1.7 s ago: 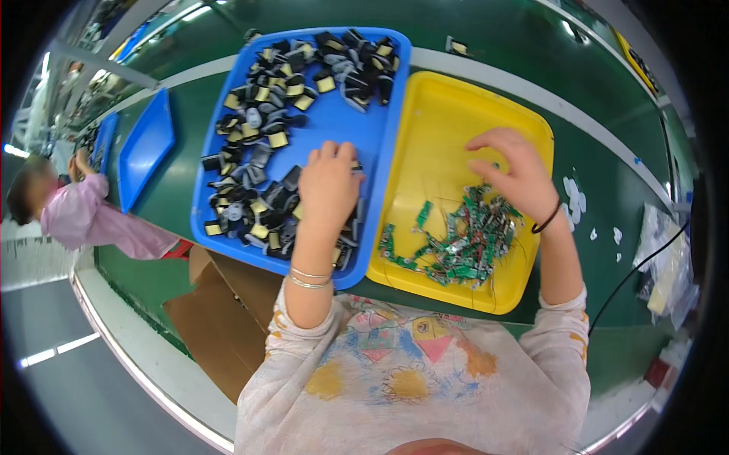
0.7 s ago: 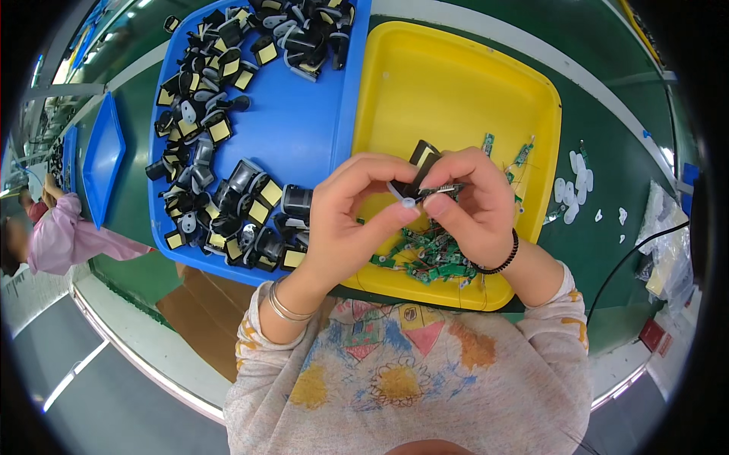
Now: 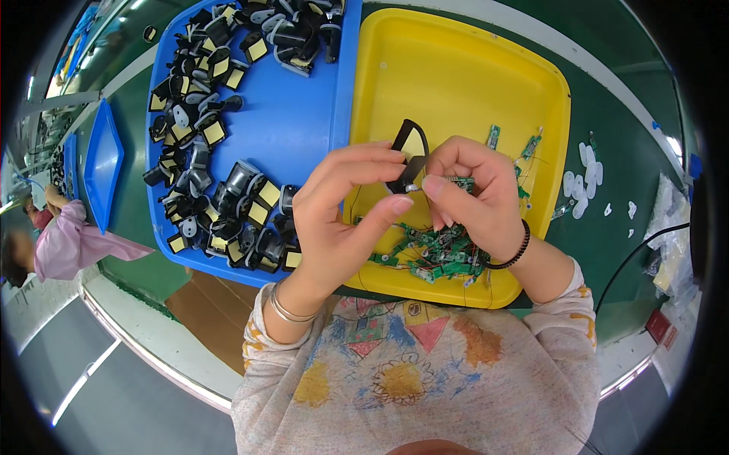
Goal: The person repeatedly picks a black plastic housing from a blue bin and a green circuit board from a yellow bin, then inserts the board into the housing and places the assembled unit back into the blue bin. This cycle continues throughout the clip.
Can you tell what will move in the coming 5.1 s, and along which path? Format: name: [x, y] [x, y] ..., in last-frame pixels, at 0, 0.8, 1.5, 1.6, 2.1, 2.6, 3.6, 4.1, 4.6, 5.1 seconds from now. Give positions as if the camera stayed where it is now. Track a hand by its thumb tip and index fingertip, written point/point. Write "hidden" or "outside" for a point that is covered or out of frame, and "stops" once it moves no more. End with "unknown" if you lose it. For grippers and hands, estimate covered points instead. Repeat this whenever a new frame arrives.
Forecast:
black plastic housing with grey end: [408, 157] [398, 172] [398, 172] [397, 170] [375, 177] [382, 182] [389, 184] [397, 179] [394, 186] [456, 17]
green circuit board with wires: [453, 183] [427, 202] [433, 196] [432, 193] [416, 191] [417, 195] [412, 188] [409, 194] [406, 200] [465, 30]
left hand: [405, 199]/[392, 172] [385, 205]/[384, 182] [394, 206]/[385, 180] [395, 206]/[387, 177] [386, 203]/[361, 156] [394, 208]/[370, 150] [398, 205]/[382, 151] [397, 204]/[393, 149] [390, 207]/[389, 159] [291, 110]/[261, 57]
right hand: [426, 186]/[427, 182] [414, 214]/[418, 191] [427, 198]/[421, 183] [428, 198]/[421, 183] [423, 206]/[416, 178] [421, 201]/[421, 189] [421, 197]/[425, 187] [412, 210]/[424, 204] [411, 215]/[425, 207] [468, 44]/[472, 34]

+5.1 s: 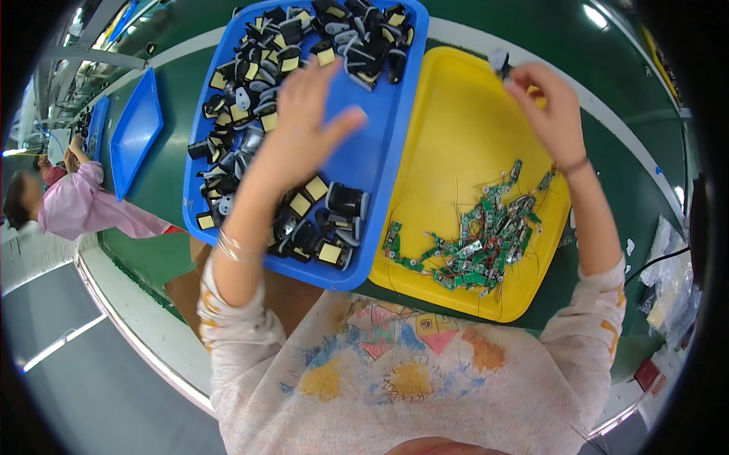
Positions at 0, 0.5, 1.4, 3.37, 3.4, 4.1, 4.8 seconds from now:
black plastic housing with grey end: [501, 65] [503, 25] hidden hidden hidden hidden hidden
black plastic housing with grey end: hidden hidden [311, 141] [456, 162] [457, 164] [454, 158] [449, 158]
green circuit board with wires: hidden hidden [470, 195] [489, 180] [489, 180] [504, 174] [482, 181]
left hand: [355, 116]/[337, 63] [311, 64]/[300, 31] [325, 146]/[312, 129] [456, 200]/[451, 166] [456, 202]/[451, 169] [462, 198]/[449, 164] [457, 200]/[440, 163]
right hand: [508, 88]/[512, 81] [512, 34]/[515, 27] [480, 208]/[487, 198] [491, 183]/[484, 169] [491, 184]/[484, 169] [508, 179]/[498, 163] [477, 195]/[474, 184]

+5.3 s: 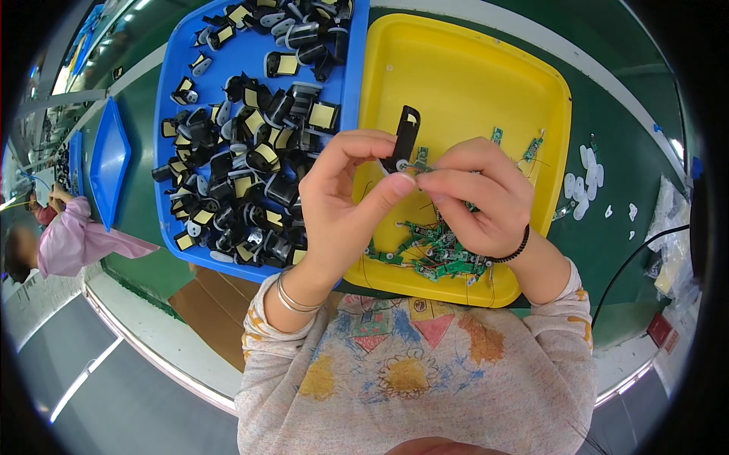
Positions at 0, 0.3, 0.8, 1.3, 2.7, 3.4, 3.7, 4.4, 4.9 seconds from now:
black plastic housing with grey end: [403, 141] [407, 142] [413, 152] [429, 154] [388, 161] [410, 163] [412, 161] [414, 168] [405, 171]
green circuit board with wires: [428, 169] [419, 176] [415, 182] [449, 173] [429, 186] [429, 174] [424, 175] [422, 182] [417, 188]
left hand: [410, 182]/[391, 149] [402, 176]/[395, 147] [396, 180]/[399, 152] [417, 189]/[418, 157] [400, 186]/[382, 135] [417, 188]/[403, 135] [410, 187]/[406, 134] [408, 199]/[416, 141] [417, 199]/[415, 128]
right hand: [435, 186]/[429, 179] [426, 196]/[425, 189] [422, 206]/[419, 198] [443, 183]/[447, 160] [435, 201]/[433, 179] [435, 186]/[437, 173] [428, 190]/[434, 185] [425, 204]/[436, 197] [423, 206]/[423, 193]

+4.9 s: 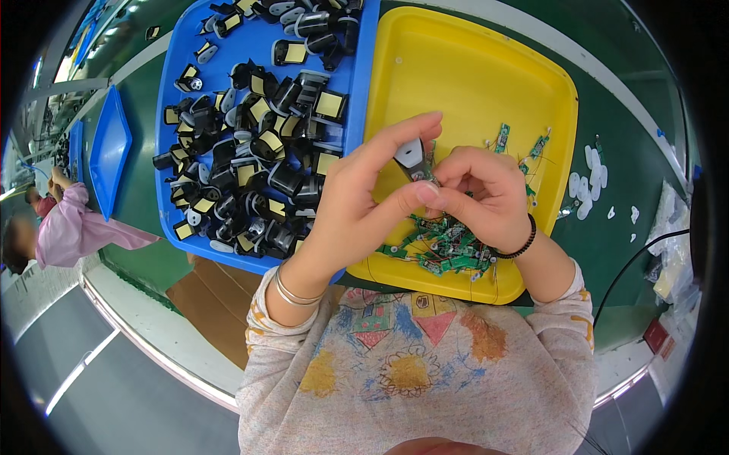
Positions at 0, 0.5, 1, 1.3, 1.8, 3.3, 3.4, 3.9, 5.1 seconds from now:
black plastic housing with grey end: [415, 160] [411, 170] [408, 176] [404, 160] outside hidden hidden hidden hidden
green circuit board with wires: hidden hidden hidden hidden hidden [477, 172] [476, 179] [472, 185] [451, 167]
left hand: [427, 189]/[425, 118] [436, 208]/[433, 125] [431, 212]/[434, 137] [428, 194]/[410, 110] [337, 88]/[321, 62] [427, 180]/[411, 142] [426, 180]/[410, 142] [422, 177]/[411, 143] [413, 175]/[412, 148]
right hand: [431, 197]/[432, 184] [428, 207]/[434, 193] [426, 209]/[431, 201] [427, 194]/[428, 179] outside [441, 161]/[453, 152] [442, 162]/[453, 157] [438, 168]/[449, 165] [433, 174]/[439, 157]

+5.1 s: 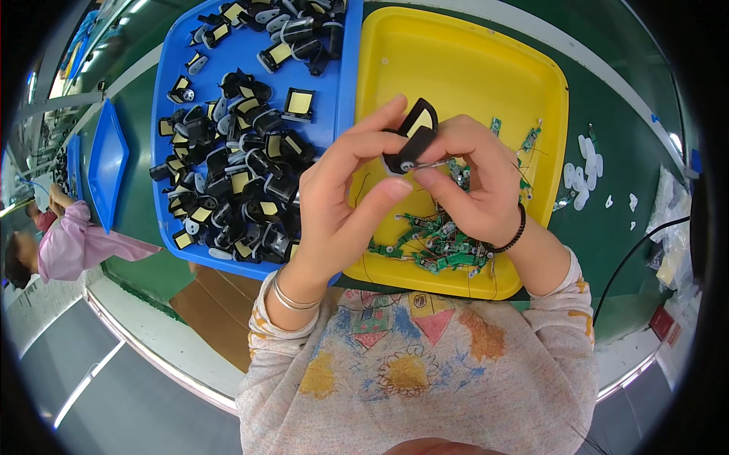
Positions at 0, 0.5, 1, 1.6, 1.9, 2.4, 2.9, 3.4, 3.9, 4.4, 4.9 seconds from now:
black plastic housing with grey end: [412, 136] [395, 142] [364, 141] [395, 145] [396, 146] [396, 145] [398, 159] [440, 39] outside hidden hidden
green circuit board with wires: [439, 165] [421, 173] [415, 165] [425, 161] [418, 155] [409, 172] [411, 180] [451, 59] hidden hidden hidden
black plastic housing with grey end: hidden hidden hidden hidden hidden hidden hidden hidden hidden [375, 106] [388, 115]
green circuit board with wires: hidden hidden hidden hidden hidden hidden hidden hidden hidden [498, 134] [415, 142]
left hand: [401, 174]/[399, 148] [386, 182]/[374, 159] [375, 157]/[348, 116] [405, 176]/[380, 115] [403, 172]/[385, 117] [398, 181]/[391, 120] [380, 171]/[382, 123] [361, 115]/[337, 76] [310, 118]/[294, 107] [368, 126]/[367, 116] [387, 143]/[380, 129]
right hand: [422, 172]/[426, 155] [418, 181]/[425, 160] [424, 181]/[418, 156] [432, 164]/[433, 149] [424, 167]/[418, 156] [415, 181]/[427, 173] [418, 190]/[423, 182] [455, 73]/[454, 58] outside [508, 135]/[503, 116] [421, 165]/[417, 134]

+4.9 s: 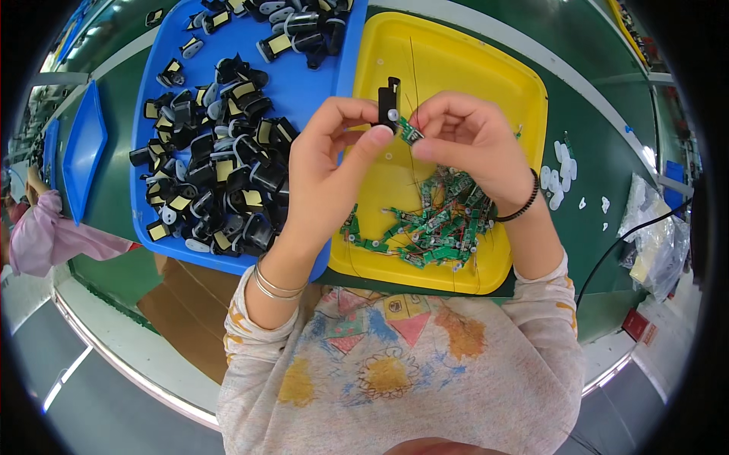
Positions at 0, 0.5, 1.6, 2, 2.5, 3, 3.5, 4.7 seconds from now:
black plastic housing with grey end: [388, 106] [386, 116] [412, 120] [403, 115] [405, 118] [408, 125] [412, 122] [393, 127]
green circuit board with wires: [411, 133] [420, 141] [452, 142] [438, 145] [441, 153] [421, 165] [444, 150] [420, 180]
left hand: [387, 131]/[379, 119] [394, 143]/[379, 124] [403, 142]/[404, 125] [406, 158]/[393, 126] [403, 158]/[391, 130] [399, 164]/[394, 134] [402, 157]/[398, 129] [394, 154]/[385, 136]
right hand: [416, 154]/[413, 127] [413, 147]/[420, 139] [432, 148]/[439, 129] [431, 154]/[434, 140] [423, 159]/[427, 141] [419, 171]/[425, 156] [425, 160]/[428, 139] [421, 164]/[401, 163]

